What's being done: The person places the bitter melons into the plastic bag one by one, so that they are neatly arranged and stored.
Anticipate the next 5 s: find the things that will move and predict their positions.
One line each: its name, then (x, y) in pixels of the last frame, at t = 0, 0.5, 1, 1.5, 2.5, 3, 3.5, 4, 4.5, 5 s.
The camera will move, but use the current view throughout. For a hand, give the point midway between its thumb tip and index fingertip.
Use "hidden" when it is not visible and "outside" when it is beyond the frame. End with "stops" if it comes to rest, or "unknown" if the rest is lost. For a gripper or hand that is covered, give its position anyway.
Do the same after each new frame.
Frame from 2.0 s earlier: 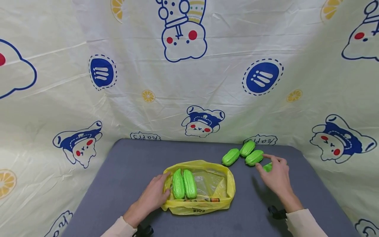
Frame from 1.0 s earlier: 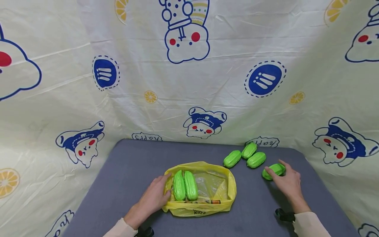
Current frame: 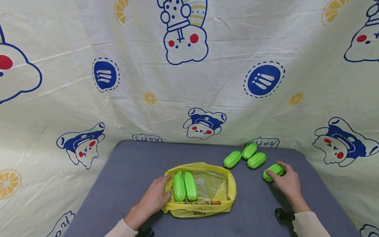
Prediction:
green bitter melon: (274, 172) (274, 172) (272, 171) (269, 170) (261, 167) (255, 167) (246, 166) (239, 169) (231, 171) (222, 173)
right hand: (280, 164) (280, 164) (278, 163) (275, 162) (266, 159) (259, 159) (250, 160) (242, 162) (234, 164) (225, 165)

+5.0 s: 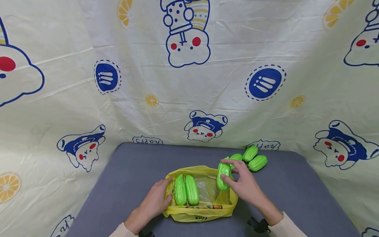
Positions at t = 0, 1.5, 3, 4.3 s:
green bitter melon: (224, 176) (210, 178) (204, 182) (204, 188)
right hand: (227, 167) (211, 169) (204, 173) (205, 176)

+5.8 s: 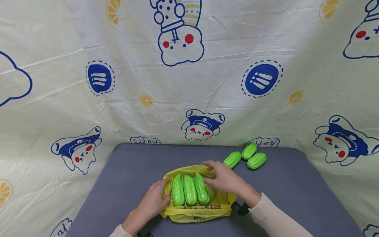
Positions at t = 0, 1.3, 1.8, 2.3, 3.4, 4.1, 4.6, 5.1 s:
right hand: (208, 171) (232, 156) (232, 156) (233, 157) (230, 160) (231, 158) (230, 155) (230, 154)

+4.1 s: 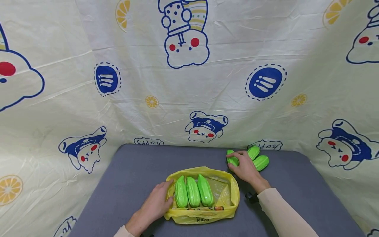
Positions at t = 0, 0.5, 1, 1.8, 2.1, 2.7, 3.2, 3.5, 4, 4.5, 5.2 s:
green bitter melon: (233, 159) (233, 159) (232, 157) (232, 157) (232, 157) (232, 158) (232, 160) (231, 161) (229, 164) (225, 168) (222, 174)
right hand: (234, 160) (233, 157) (233, 156) (235, 155) (235, 155) (234, 155) (234, 157) (233, 159) (231, 162) (227, 166) (224, 172)

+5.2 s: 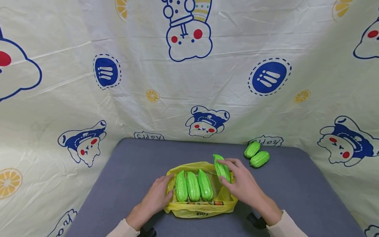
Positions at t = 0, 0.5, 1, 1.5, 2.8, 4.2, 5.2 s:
green bitter melon: (223, 170) (220, 175) (219, 180) (219, 181) (218, 186) stops
right hand: (224, 168) (222, 173) (220, 177) (220, 179) (226, 175) (251, 160) (264, 154)

